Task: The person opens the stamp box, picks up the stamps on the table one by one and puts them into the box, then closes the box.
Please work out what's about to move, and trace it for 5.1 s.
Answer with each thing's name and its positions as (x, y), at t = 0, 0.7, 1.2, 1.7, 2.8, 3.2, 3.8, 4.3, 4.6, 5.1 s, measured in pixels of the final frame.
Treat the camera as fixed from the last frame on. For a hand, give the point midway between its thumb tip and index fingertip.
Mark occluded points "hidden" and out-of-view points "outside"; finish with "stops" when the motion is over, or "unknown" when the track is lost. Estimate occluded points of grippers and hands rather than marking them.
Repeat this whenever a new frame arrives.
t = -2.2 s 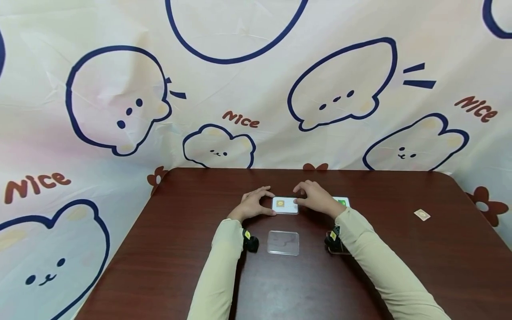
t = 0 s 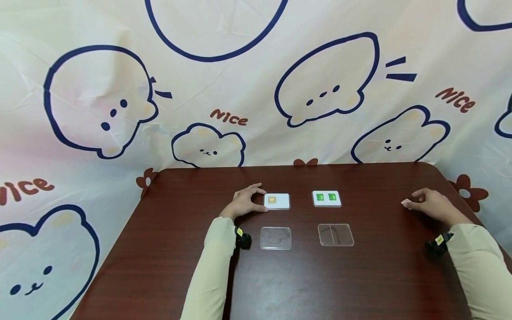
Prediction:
small yellow stamp: (407, 204) (407, 203) (406, 204) (400, 202) (350, 190) (330, 188) (306, 193) (292, 195) (289, 196) (285, 198)
right hand: (405, 199) (405, 203) (403, 204) (395, 202) (343, 190) (325, 189) (301, 194) (286, 196) (282, 198) (277, 199)

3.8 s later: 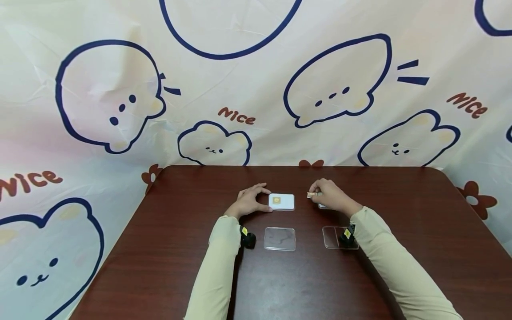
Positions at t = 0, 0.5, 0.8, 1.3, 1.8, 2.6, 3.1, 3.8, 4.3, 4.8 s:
small yellow stamp: (312, 195) (298, 196) (294, 197) (290, 198) stops
clear plastic lid: (280, 238) (280, 238) (280, 238) (280, 238) (280, 238) (280, 238) (280, 238) (280, 238) (282, 234) (282, 215)
right hand: (306, 195) (291, 197) (287, 198) (282, 199) (281, 200) (282, 204) (281, 223) (284, 239) (286, 233) (286, 213)

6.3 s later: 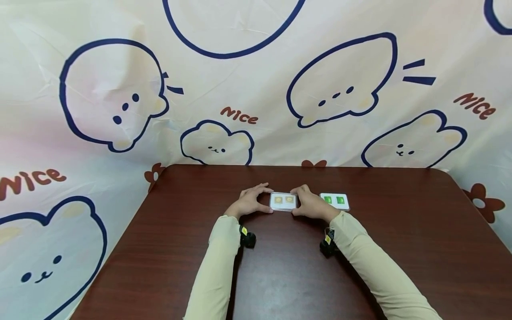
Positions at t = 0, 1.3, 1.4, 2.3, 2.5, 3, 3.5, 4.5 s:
left hand: (269, 201) (268, 200) (268, 200) (268, 194) (270, 188) (293, 188) (318, 191) (319, 197)
right hand: (286, 201) (285, 199) (285, 200) (287, 199) (293, 197) (315, 208) (341, 232) (347, 237)

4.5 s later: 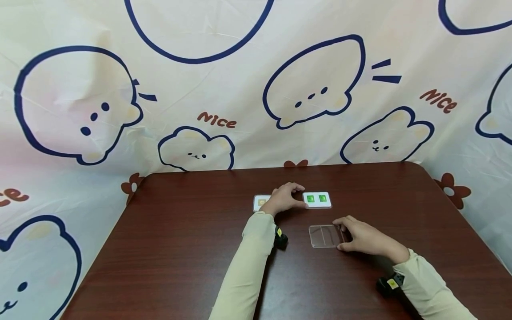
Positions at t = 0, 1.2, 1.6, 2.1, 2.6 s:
clear plastic lid: (326, 236) (317, 201) stops
right hand: (329, 235) (321, 201) stops

